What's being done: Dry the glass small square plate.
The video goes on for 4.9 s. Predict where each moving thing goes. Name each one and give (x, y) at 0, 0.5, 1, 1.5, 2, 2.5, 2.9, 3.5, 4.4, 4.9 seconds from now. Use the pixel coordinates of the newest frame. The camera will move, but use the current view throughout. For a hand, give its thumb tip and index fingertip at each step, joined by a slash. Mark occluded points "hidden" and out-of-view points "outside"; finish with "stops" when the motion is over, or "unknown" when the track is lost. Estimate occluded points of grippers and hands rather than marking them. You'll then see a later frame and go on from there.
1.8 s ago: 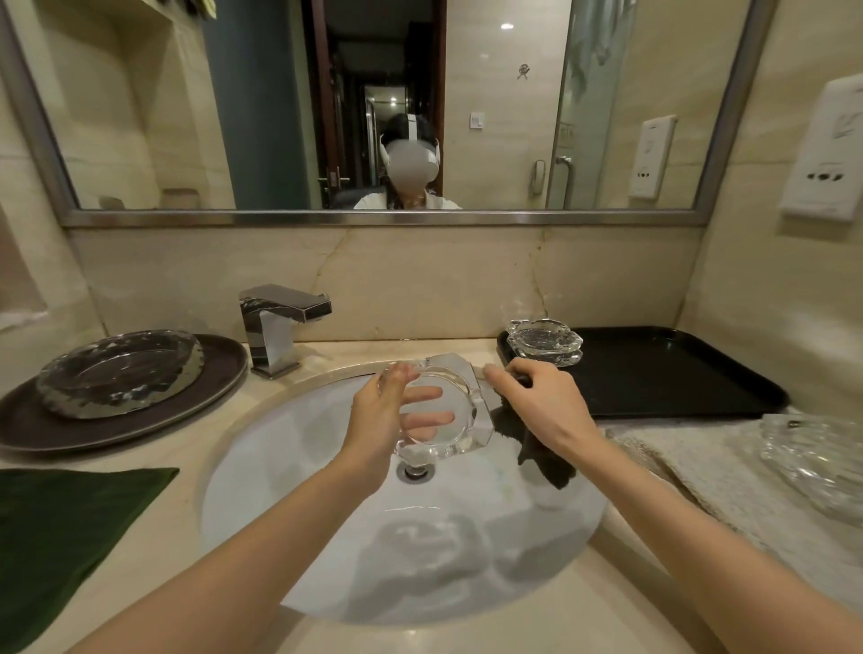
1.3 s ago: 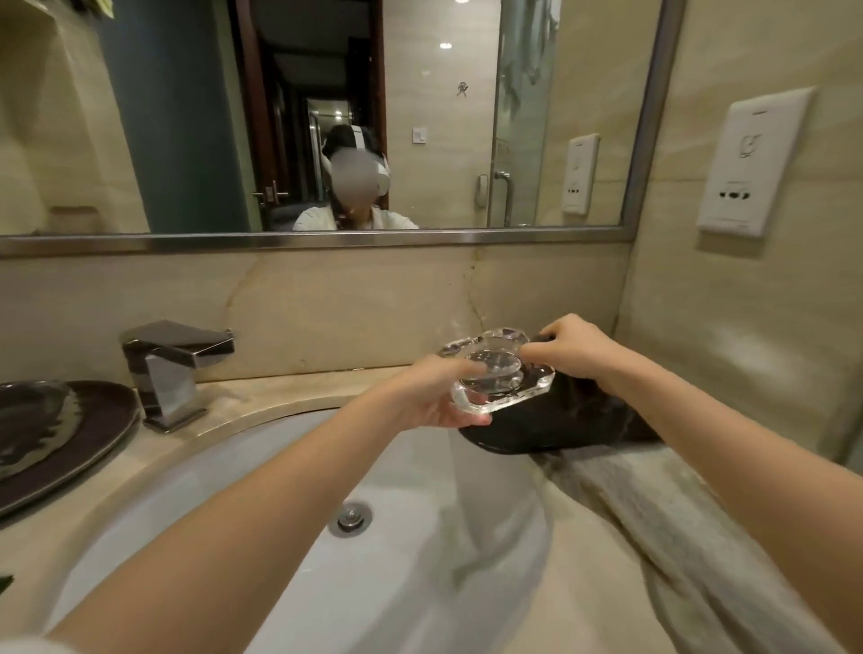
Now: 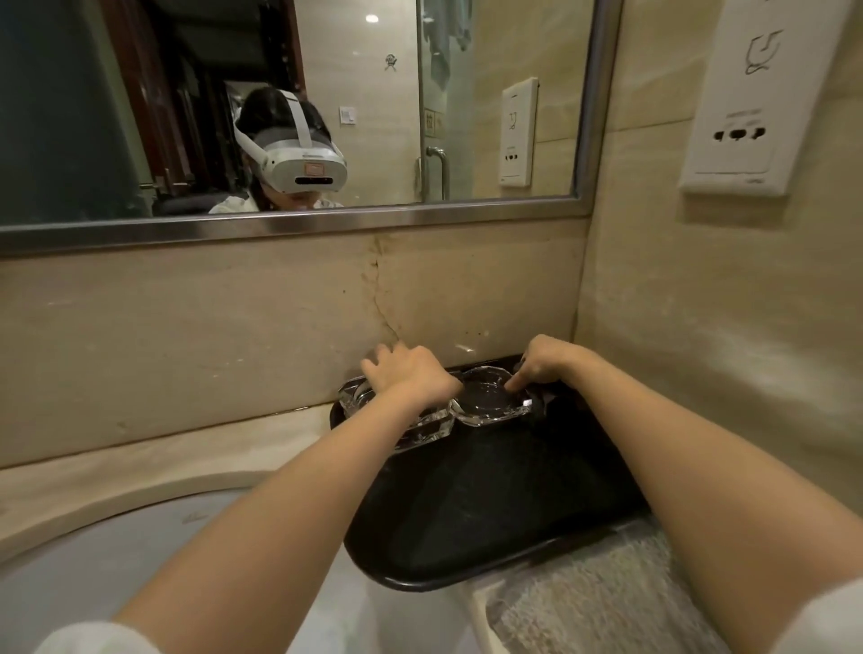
small square glass dish: (861, 621) (861, 621) (861, 621) (862, 610) (789, 502) (277, 652) outside outside outside outside
dark gray cloth: (546, 395) (552, 389) (727, 376) outside outside (599, 596) outside outside outside outside
left hand: (455, 378)/(426, 372) (449, 354)/(437, 351) (592, 397)/(593, 392) (793, 550)/(716, 535) (653, 428)/(662, 430) (294, 625)/(285, 533) outside outside outside outside
right hand: (502, 392)/(517, 383) (503, 367)/(530, 368) (632, 259)/(660, 300) outside outside (508, 362)/(549, 420) outside outside outside outside

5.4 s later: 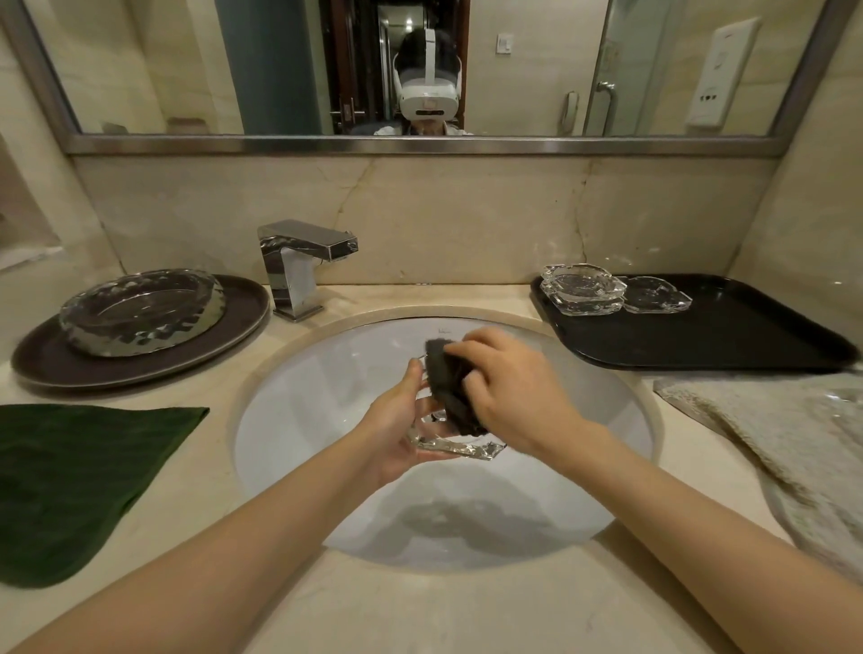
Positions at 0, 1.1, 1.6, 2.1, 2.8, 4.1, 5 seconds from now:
small square glass dish: (454, 411) (440, 389) (437, 386) (454, 389) (466, 415) (433, 390) (417, 367)
dark gray cloth: (452, 387) (446, 405) (434, 413) (507, 365) (500, 403) (457, 349) (461, 391)
left hand: (415, 358)/(453, 373) (411, 343)/(437, 358) (414, 348)/(438, 363) (440, 354)/(450, 357) (454, 367)/(464, 375) (412, 326)/(469, 336) (402, 337)/(423, 298)
right hand: (468, 372)/(444, 349) (475, 412)/(444, 410) (461, 426)/(420, 423) (514, 332)/(489, 307) (469, 343)/(457, 374) (440, 351)/(438, 302) (461, 335)/(449, 318)

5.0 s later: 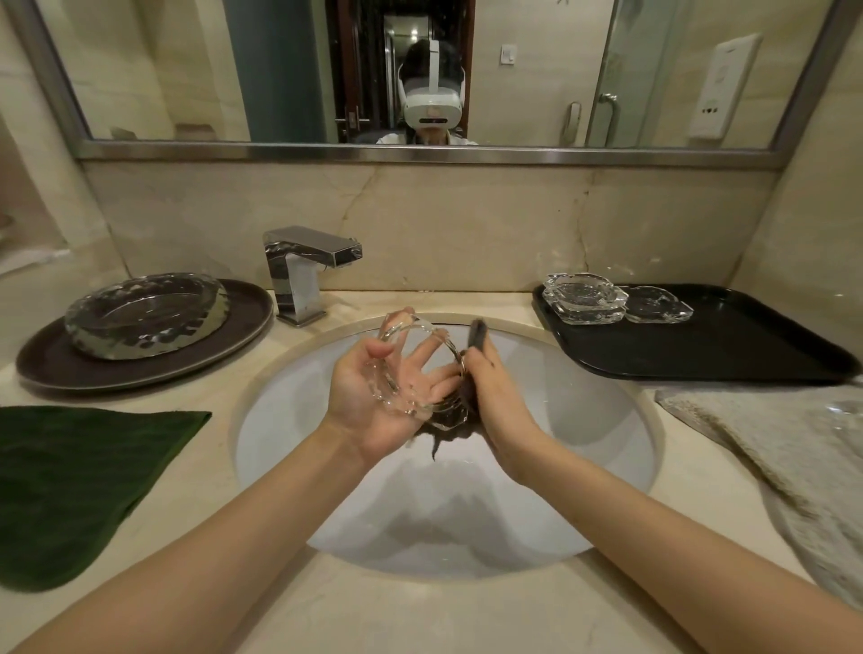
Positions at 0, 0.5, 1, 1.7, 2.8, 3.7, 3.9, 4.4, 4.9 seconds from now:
small square glass dish: (419, 373) (461, 360) (406, 386) (416, 380) (437, 390) (426, 372) (433, 371) (469, 388) (444, 367)
dark gray cloth: (462, 398) (485, 369) (423, 393) (420, 418) (479, 367) (469, 419) (474, 404) (522, 369) (473, 416)
left hand: (405, 344)/(426, 305) (438, 339)/(456, 351) (385, 335)/(442, 352) (415, 343)/(447, 342) (434, 378)/(473, 359) (411, 337)/(433, 334) (412, 346)/(430, 338) (452, 367)/(457, 371) (413, 348)/(420, 356)
right hand: (464, 343)/(451, 325) (474, 328)/(456, 330) (407, 411)/(394, 394) (406, 422)/(397, 412) (495, 369)/(489, 373) (476, 353)/(460, 360) (473, 343)/(449, 358) (489, 357)/(494, 330) (461, 371)/(442, 373)

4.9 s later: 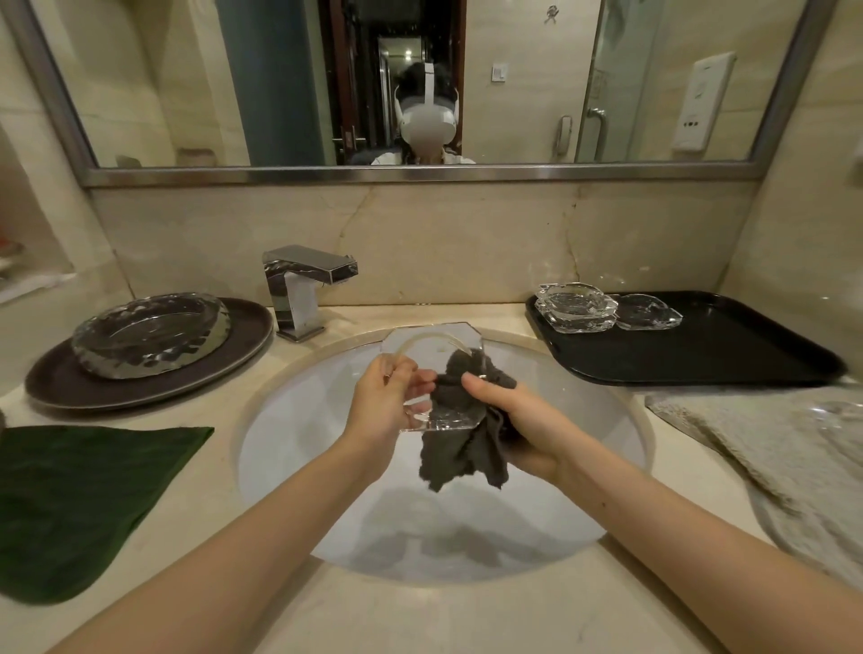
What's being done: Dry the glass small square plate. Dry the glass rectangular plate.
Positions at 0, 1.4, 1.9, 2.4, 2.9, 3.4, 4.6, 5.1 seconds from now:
small square glass dish: (438, 378) (658, 282) (647, 301) stops
small square glass dish: (839, 429) (839, 429) (839, 429) (839, 429) outside outside (444, 397) (450, 399)
dark gray cloth: (467, 425) (726, 296) (718, 305) (781, 285) outside outside (456, 365) (477, 394)
left hand: (408, 360)/(415, 368) (618, 271)/(605, 273) (614, 286)/(585, 284) (657, 249)/(657, 248) outside/(833, 397) (852, 402)/(827, 410) (417, 351)/(462, 359) (413, 349)/(443, 358)
right hand: (454, 381)/(436, 383) (671, 285)/(690, 280) (654, 298)/(684, 302) (719, 254)/(750, 254) outside outside (461, 399)/(462, 390) (492, 406)/(480, 418)

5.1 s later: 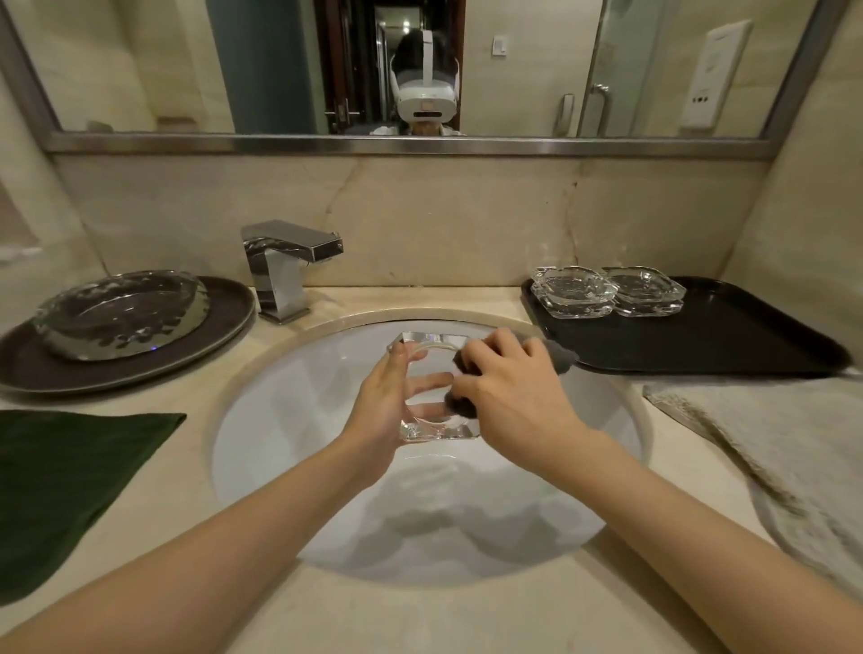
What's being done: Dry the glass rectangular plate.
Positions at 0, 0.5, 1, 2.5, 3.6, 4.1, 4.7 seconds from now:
small square glass dish: (438, 387) (431, 384) (454, 401) (458, 405) (423, 365) (424, 369) (445, 423)
dark gray cloth: (467, 382) (436, 413) (450, 373) (447, 354) (451, 406) (449, 422) (482, 400)
left hand: (400, 333)/(432, 343) (393, 336)/(430, 340) (404, 348)/(448, 359) (430, 344)/(466, 350) (400, 342)/(415, 344) (399, 339)/(411, 345) (437, 355)/(440, 376)
right hand: (482, 395)/(470, 407) (452, 416)/(419, 407) (468, 347)/(455, 312) (450, 351)/(449, 334) (439, 366)/(435, 372) (444, 386)/(432, 393) (450, 372)/(464, 382)

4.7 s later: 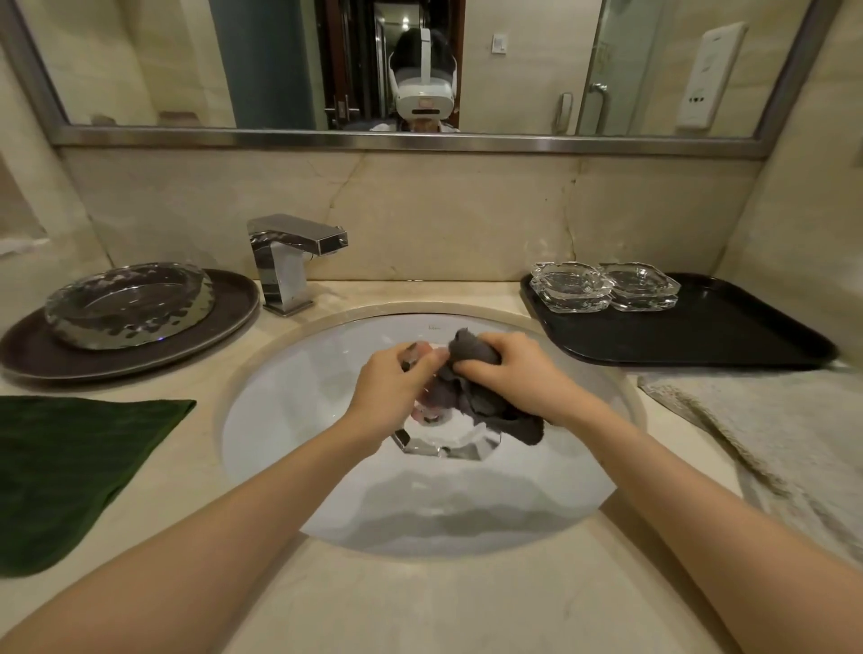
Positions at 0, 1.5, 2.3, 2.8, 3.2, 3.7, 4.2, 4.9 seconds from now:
small square glass dish: (446, 411) (439, 367) (431, 364) (429, 367) (435, 363) (434, 362) (406, 349) (426, 369)
dark gray cloth: (483, 388) (465, 392) (464, 400) (460, 393) (460, 400) (465, 406) (509, 374) (465, 391)
left hand: (440, 344)/(443, 365) (413, 330)/(425, 364) (401, 325)/(414, 358) (403, 328)/(421, 357) (405, 338)/(411, 357) (397, 325)/(399, 343) (371, 319)/(366, 324) (408, 336)/(409, 338)
right hand: (452, 361)/(466, 371) (446, 343)/(453, 358) (460, 366)/(454, 353) (443, 351)/(425, 357) (478, 322)/(414, 361) (469, 332)/(426, 366) (509, 307)/(494, 326) (460, 393)/(437, 377)

